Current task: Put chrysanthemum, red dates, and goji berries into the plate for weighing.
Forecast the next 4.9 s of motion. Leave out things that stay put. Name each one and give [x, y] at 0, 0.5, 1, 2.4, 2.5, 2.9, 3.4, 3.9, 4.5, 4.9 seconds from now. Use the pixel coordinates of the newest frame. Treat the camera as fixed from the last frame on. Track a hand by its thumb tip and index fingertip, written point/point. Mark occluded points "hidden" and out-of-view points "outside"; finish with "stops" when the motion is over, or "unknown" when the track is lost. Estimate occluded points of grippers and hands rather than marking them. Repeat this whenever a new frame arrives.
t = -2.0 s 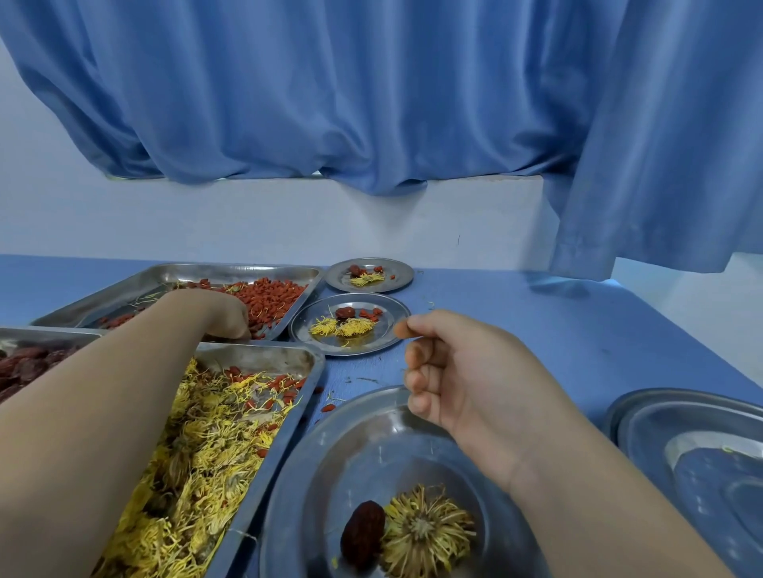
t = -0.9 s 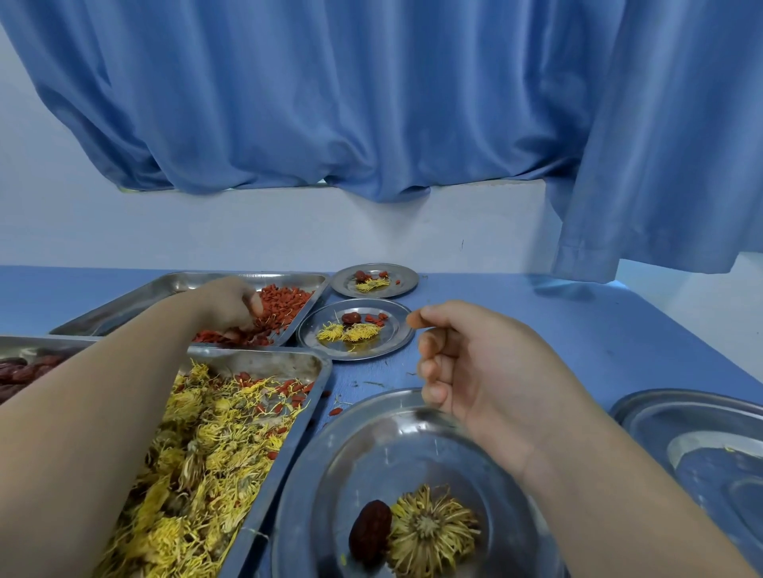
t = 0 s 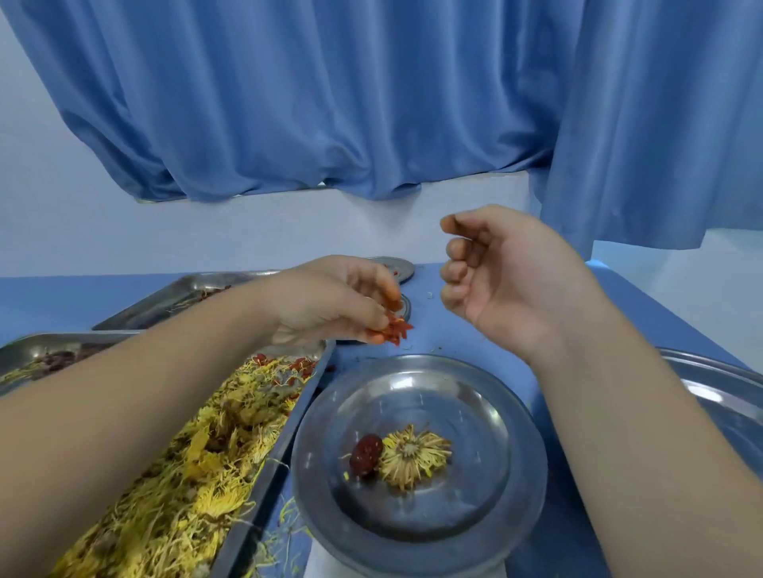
pinch of red goji berries: [395, 330] [418, 387] [409, 409] stops
left hand: [386, 329]/[397, 305] [434, 367]/[437, 359] [423, 380]/[437, 353] [441, 384]/[442, 326] [436, 370]/[437, 326] [414, 360]/[431, 316] [379, 360]/[397, 335] [353, 378]/[365, 349] [290, 361]/[303, 354] [297, 376]/[313, 369]
right hand: [449, 225]/[443, 230] [454, 211]/[448, 215] [454, 217]/[447, 224] [442, 233]/[434, 242] [442, 233]/[432, 244] [446, 236]/[435, 244] [443, 234]/[432, 245] [431, 247]/[424, 265] [414, 309]/[416, 318] [537, 495]/[555, 527]

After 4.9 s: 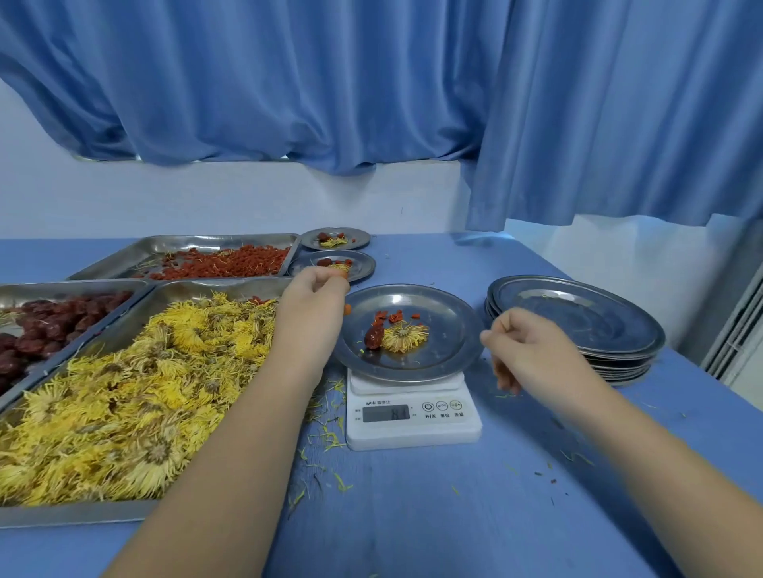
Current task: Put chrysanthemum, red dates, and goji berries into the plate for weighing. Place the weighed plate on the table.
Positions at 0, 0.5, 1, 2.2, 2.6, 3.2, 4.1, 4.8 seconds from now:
round steel plate: [409, 333] [409, 333] [412, 271] [400, 246] [399, 240] [386, 232] [406, 238] [406, 238]
pinch of red goji berries: [393, 317] [393, 317] [399, 265] [404, 247] [399, 240] [386, 232] [404, 236] [404, 236]
left hand: [338, 275]/[350, 269] [338, 275]/[350, 267] [301, 217]/[314, 210] [276, 208]/[314, 206] [270, 210]/[307, 207] [296, 213]/[325, 214] [355, 238]/[381, 242] [353, 241]/[377, 245]
right hand: [482, 334]/[492, 346] [470, 349]/[481, 347] [475, 282]/[492, 280] [420, 249]/[422, 243] [410, 248]/[415, 242] [387, 237]/[389, 237] [534, 351]/[521, 335] [537, 344]/[537, 328]

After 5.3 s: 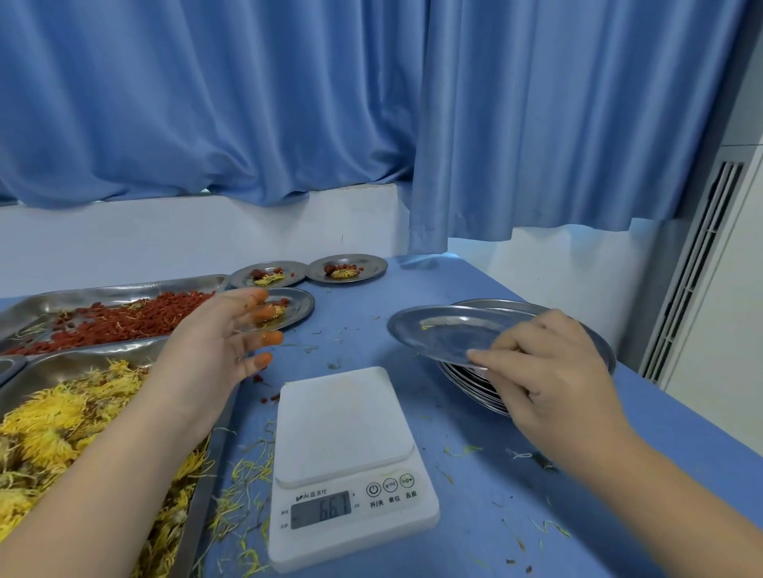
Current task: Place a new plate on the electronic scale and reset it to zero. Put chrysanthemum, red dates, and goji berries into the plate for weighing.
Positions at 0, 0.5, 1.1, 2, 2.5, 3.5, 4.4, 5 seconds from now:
round steel plate: [471, 335] [376, 401] [346, 411] [336, 399] stops
left hand: [252, 293]/[271, 288] [218, 290]/[237, 284] [214, 294]/[235, 289] [222, 298]/[240, 294] [226, 298]/[244, 295] [206, 278]/[261, 289] [63, 425]/[77, 393] [41, 418]/[57, 403]
right hand: [490, 354]/[475, 352] [415, 427]/[388, 429] [374, 460]/[388, 448] [388, 450]/[395, 426] [409, 532]/[393, 469] [402, 453]/[390, 460] [321, 481]/[324, 498] [317, 490]/[317, 510]

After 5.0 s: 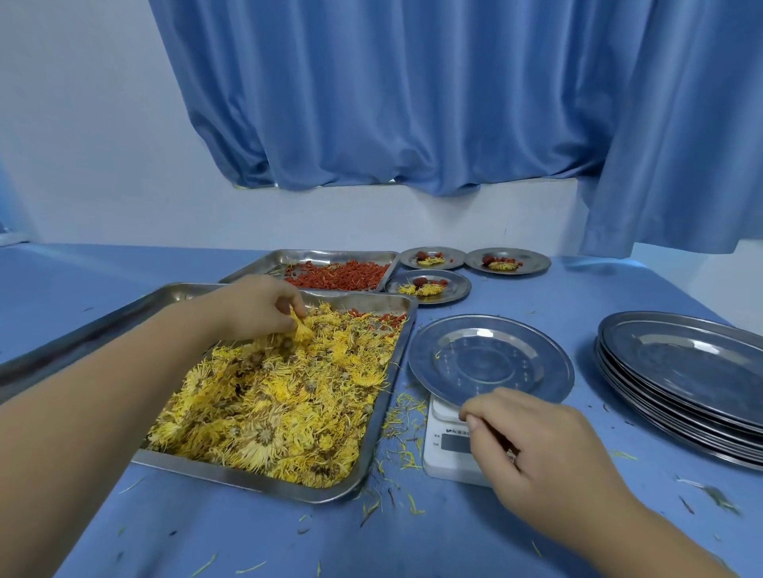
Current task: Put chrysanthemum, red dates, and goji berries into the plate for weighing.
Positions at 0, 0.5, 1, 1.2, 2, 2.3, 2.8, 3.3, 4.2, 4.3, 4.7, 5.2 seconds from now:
dried yellow chrysanthemum: [300, 328] [337, 293] [430, 296] [464, 337] [440, 366] stops
dried yellow chrysanthemum: hidden hidden hidden hidden hidden [352, 359] [377, 309] [476, 340] [472, 357] [472, 359] [470, 366] [470, 366]
left hand: [297, 323]/[305, 317] [330, 284]/[336, 282] [417, 296]/[424, 288] [462, 334]/[477, 314] [395, 330]/[400, 327] [355, 370]/[369, 353] [383, 296]/[395, 296] [484, 327]/[496, 313] [316, 283]/[329, 280] [272, 274]/[284, 272] [196, 312]/[214, 307] [190, 345]/[217, 344]
right hand: [477, 415]/[471, 434] [482, 413]/[478, 431] [529, 379]/[521, 392] [538, 376]/[526, 384] [518, 389]/[515, 408] [510, 394]/[510, 415] [522, 385]/[514, 405] [523, 383]/[519, 406] [422, 378]/[411, 385] [404, 369]/[392, 366] [380, 395]/[371, 398] [375, 397]/[367, 406]

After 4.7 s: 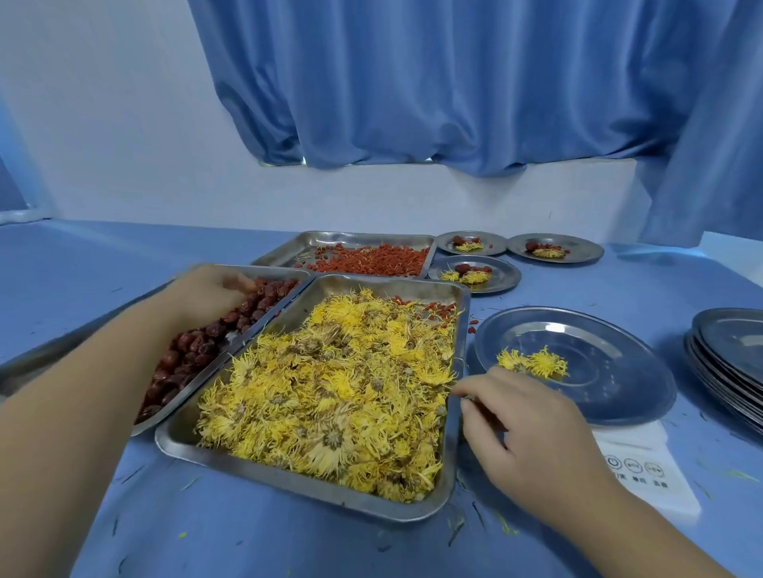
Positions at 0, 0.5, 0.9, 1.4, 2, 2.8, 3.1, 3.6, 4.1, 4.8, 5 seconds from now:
dried red date: hidden hidden [271, 283] [484, 315] [516, 340] stops
left hand: [239, 297]/[256, 292] [231, 331]/[257, 330] [274, 281]/[283, 274] [497, 308]/[507, 304] [518, 302]/[533, 299] [388, 236]/[390, 241] [391, 254]/[394, 256] [396, 272]/[406, 282] [394, 277]/[409, 282] [402, 253]/[409, 253] [406, 250]/[415, 247]
right hand: [466, 399]/[451, 401] [461, 401]/[447, 410] [467, 404]/[448, 407] [634, 330]/[622, 322] [618, 330]/[609, 321] [527, 245]/[517, 255] [521, 242]/[512, 252] [525, 250]/[516, 262] [523, 253]/[512, 263] [544, 236]/[532, 247] [554, 225]/[543, 237]

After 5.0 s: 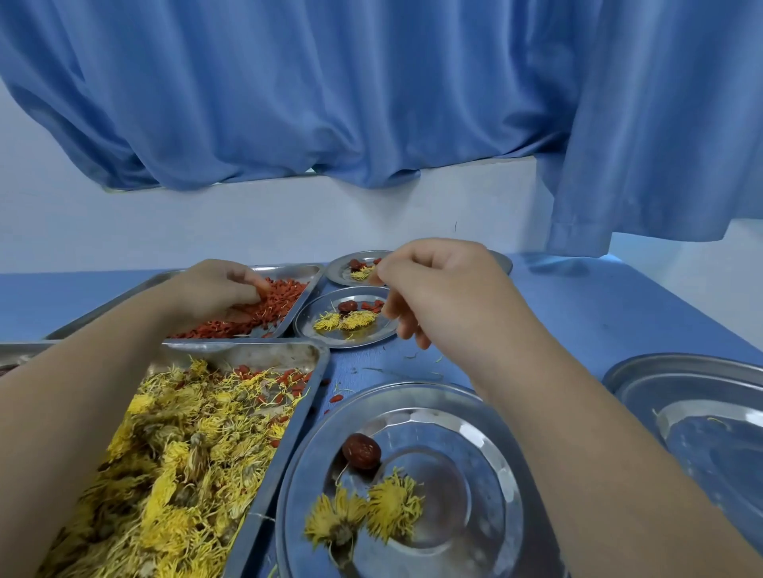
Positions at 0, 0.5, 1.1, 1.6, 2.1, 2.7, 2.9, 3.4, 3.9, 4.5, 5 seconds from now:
pinch of red goji berries: [262, 298] [404, 355] [442, 403] [441, 411] [455, 466] stops
left hand: [255, 297]/[268, 293] [402, 363]/[420, 353] [459, 397]/[464, 411] [454, 364]/[463, 387] [437, 417]/[448, 385] [422, 406]/[466, 393] [475, 392]/[485, 392] [464, 400]/[482, 361] [440, 411]/[470, 386] [380, 383]/[419, 375] [270, 435]/[317, 424]
right hand: [388, 272]/[373, 294] [432, 223]/[422, 234] [445, 214]/[429, 227] [452, 282]/[462, 312] [556, 352]/[563, 378] [609, 432]/[604, 441] [623, 431]/[616, 433] [607, 441]/[594, 436] [608, 441]/[600, 437] [557, 476]/[566, 480] [464, 477]/[485, 477]

